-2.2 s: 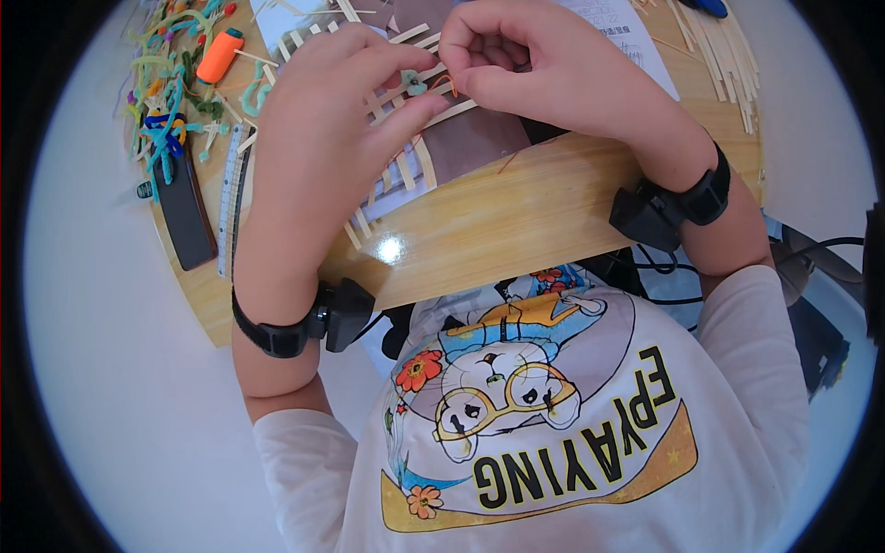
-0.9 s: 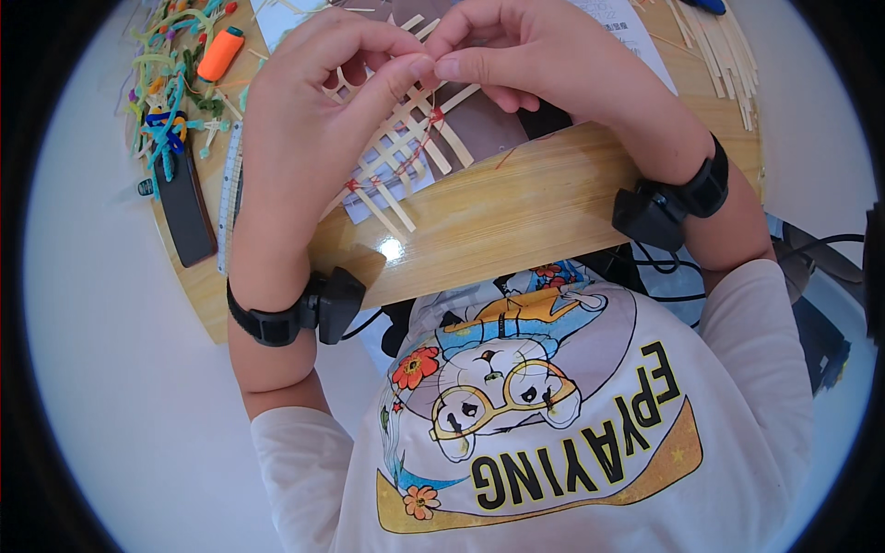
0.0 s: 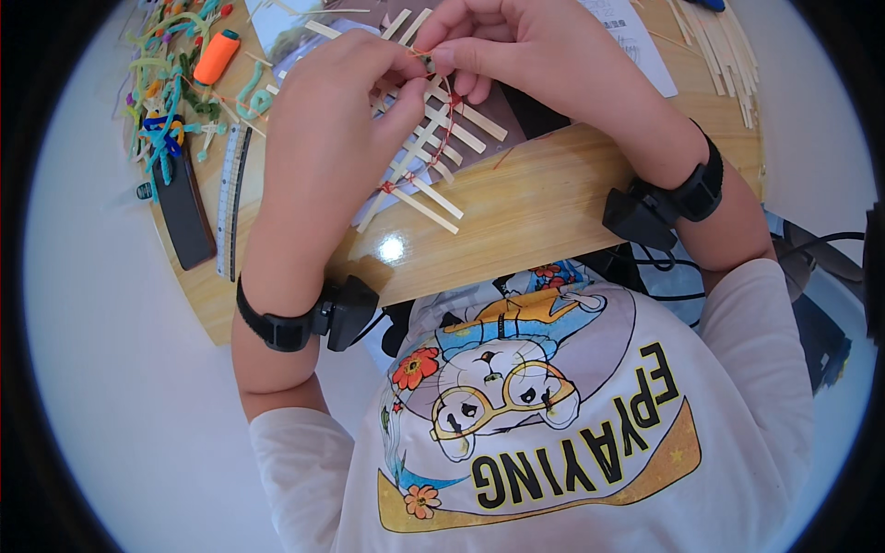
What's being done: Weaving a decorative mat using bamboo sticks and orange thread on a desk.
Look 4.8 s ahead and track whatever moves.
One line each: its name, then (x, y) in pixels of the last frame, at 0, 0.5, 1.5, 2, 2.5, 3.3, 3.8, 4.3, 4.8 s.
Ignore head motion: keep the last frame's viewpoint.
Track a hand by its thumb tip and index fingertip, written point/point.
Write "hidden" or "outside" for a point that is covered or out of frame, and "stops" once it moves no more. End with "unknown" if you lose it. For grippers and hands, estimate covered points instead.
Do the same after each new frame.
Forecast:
length of orange thread: (423, 57) (424, 65) (424, 64) (429, 65) (442, 71) stops
left hand: (421, 86)/(410, 72) (406, 70)/(399, 55) (423, 82)/(426, 29) (426, 82)/(415, 65) (425, 85)/(416, 74) stops
right hand: (441, 56)/(428, 58) (442, 65)/(433, 70) (438, 67)/(432, 77) (446, 66)/(437, 62) (451, 47)/(441, 49) (455, 74)/(449, 57) (452, 78)/(451, 61) (462, 69)/(467, 53) (467, 63)/(459, 50)

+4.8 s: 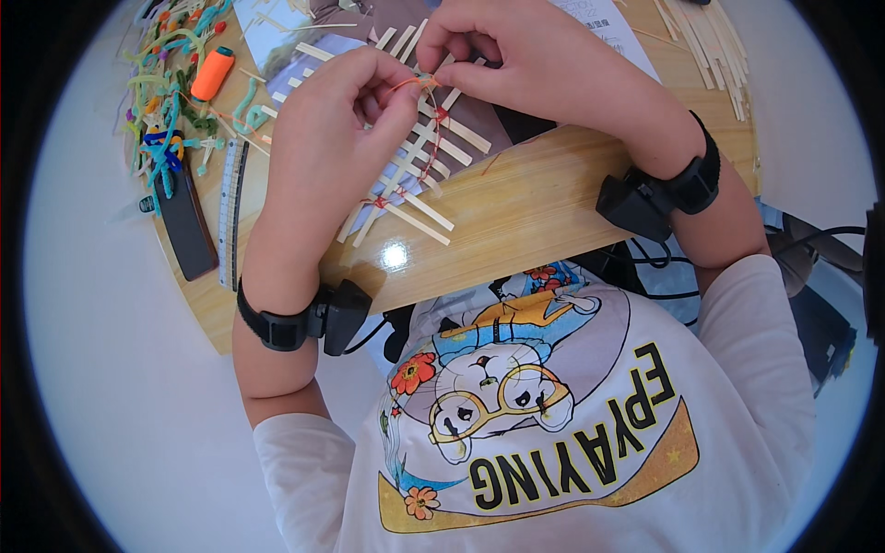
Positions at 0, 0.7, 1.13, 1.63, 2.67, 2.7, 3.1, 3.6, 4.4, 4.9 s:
woven bamboo stick mat: (390, 130) (390, 130) (393, 129) (376, 152) (355, 137) (360, 136) (359, 98) (344, 53) outside outside
length of orange thread: (422, 82) (422, 82) (424, 83) (432, 83) (398, 57) (398, 56) outside outside hidden (417, 69)
left hand: (414, 96)/(402, 86) (415, 95)/(401, 89) (386, 90)/(382, 89) (380, 107)/(388, 124) (358, 64)/(364, 66) (360, 63)/(361, 63) (461, 155)/(387, 100) (486, 125)/(403, 29) (278, 27)/(260, 4) (273, 31)/(255, 2)
right hand: (452, 73)/(444, 60) (442, 77)/(445, 71) (454, 77)/(460, 69) (461, 63)/(474, 61) (421, 77)/(358, 63) (419, 79)/(367, 69) outside outside unknown

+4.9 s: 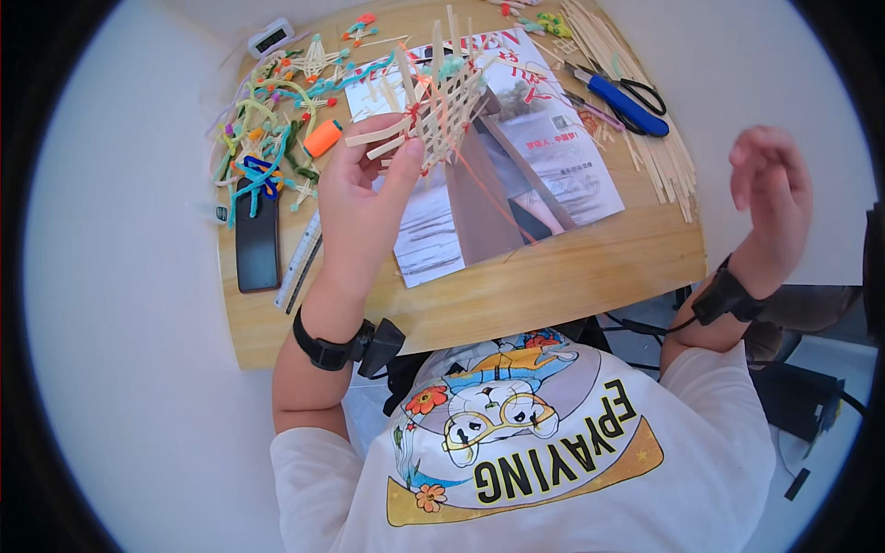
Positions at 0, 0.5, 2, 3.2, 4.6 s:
woven bamboo stick mat: (442, 100) (438, 94) (467, 196) (475, 191) (439, 128)
length of orange thread: (484, 191) (473, 154) (485, 191) (500, 152) (631, 176)
left hand: (416, 144)/(401, 115) (420, 153)/(411, 132) (432, 156)/(445, 159) (445, 173)/(435, 163) (421, 168)/(423, 149)
right hand: (775, 182)/(744, 137) (476, 130)/(471, 110) (493, 191)/(490, 186) (515, 158)/(509, 148) (711, 212)/(701, 206)

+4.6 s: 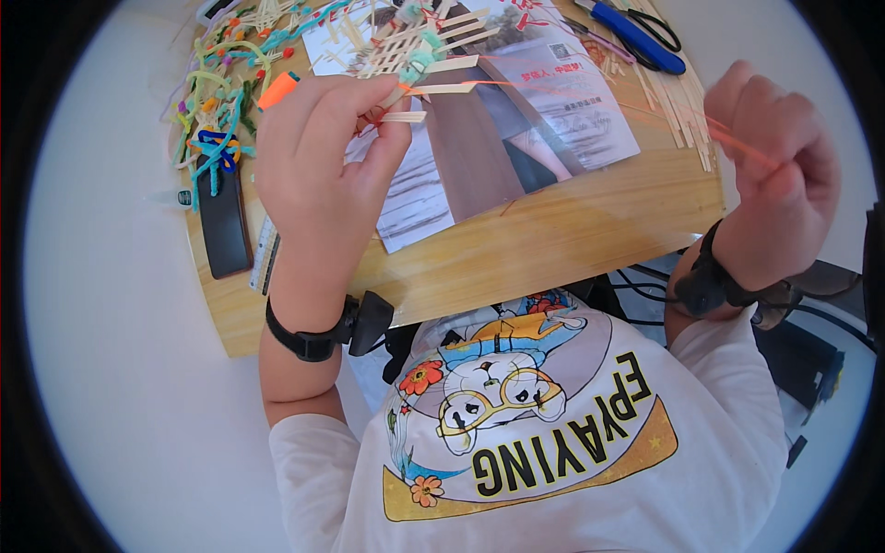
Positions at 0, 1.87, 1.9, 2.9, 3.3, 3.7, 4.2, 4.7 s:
woven bamboo stick mat: (408, 58) (431, 76) (426, 75) (455, 135) (448, 121) (449, 122) (450, 120) (449, 113)
length of orange thread: (664, 118) (462, 123) (455, 114) (450, 115) (461, 142) (471, 192) (471, 192) (469, 140)
left hand: (390, 110)/(387, 85) (431, 120)/(409, 92) (426, 116)/(404, 90) (446, 120)/(422, 77) (441, 108)/(405, 46) (440, 121)/(418, 69) (436, 108)/(411, 55) (404, 94)/(394, 58)
right hand: (787, 188)/(759, 170) (465, 142)/(447, 131) (464, 141)/(446, 130) (458, 109)/(451, 68) (461, 118)/(451, 87) (464, 113)/(438, 60) (462, 123)/(461, 92) (488, 159)/(485, 144)

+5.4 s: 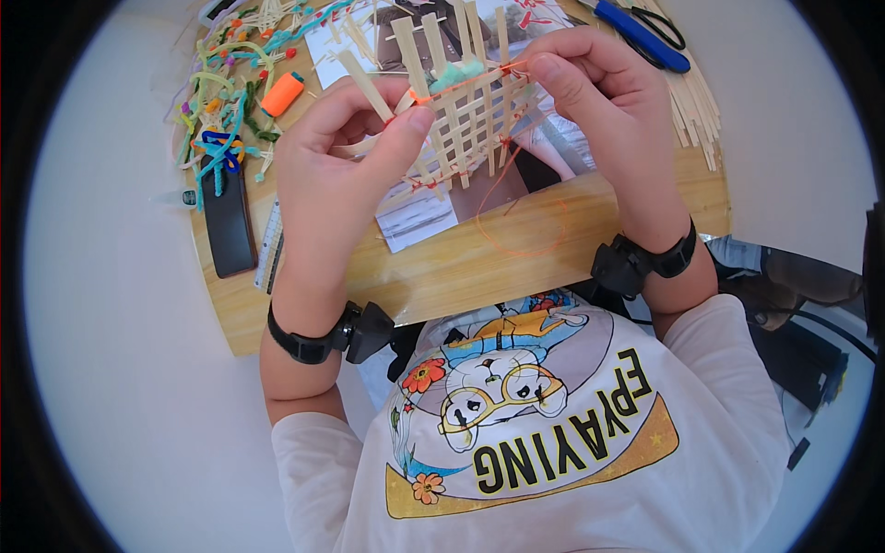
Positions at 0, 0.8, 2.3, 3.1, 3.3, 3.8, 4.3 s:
woven bamboo stick mat: (462, 124) (453, 99) (452, 73) (454, 91) (452, 83) (454, 86) (454, 98)
length of orange thread: (514, 72) (502, 118) (482, 195) (486, 192) (487, 163) (485, 193) (485, 194)
left hand: (424, 117)/(408, 91) (405, 92)/(383, 89) (429, 121)/(407, 102) (421, 121)/(412, 91) (420, 123)/(413, 95) (421, 131)/(415, 104) (428, 137)/(421, 101)
right hand: (531, 67)/(521, 58) (521, 132)/(511, 129) (442, 137)/(447, 117) (470, 135)/(455, 132) (478, 118)/(463, 115) (472, 141)/(454, 134) (482, 147)/(463, 139)

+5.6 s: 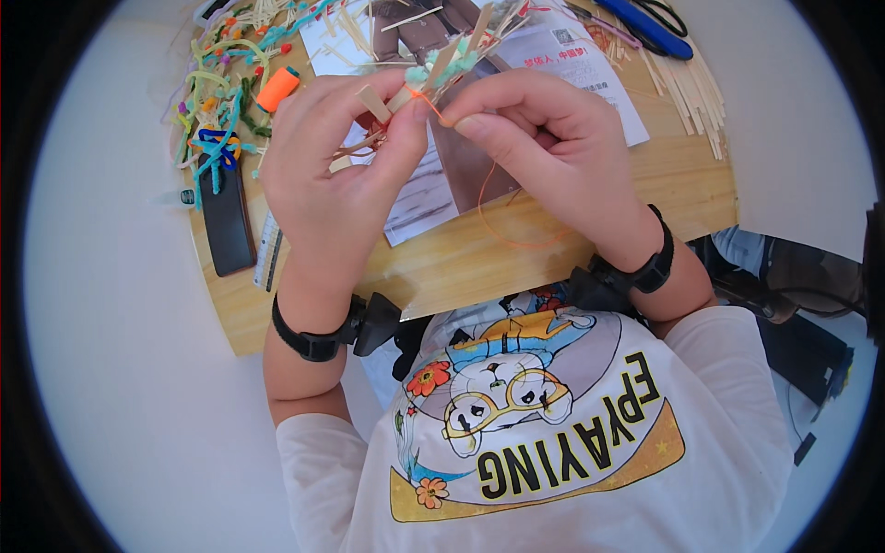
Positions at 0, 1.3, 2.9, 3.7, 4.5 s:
woven bamboo stick mat: (440, 75) (427, 54) (456, 108) stops
left hand: (413, 108)/(402, 78) (415, 119)/(429, 93) (433, 99)/(415, 59) (439, 106)/(413, 60) (438, 102)/(420, 81)
right hand: (471, 127)/(457, 116) (523, 107)/(518, 116) (469, 118)/(455, 91) (477, 106)/(443, 58) (470, 118)/(457, 97)

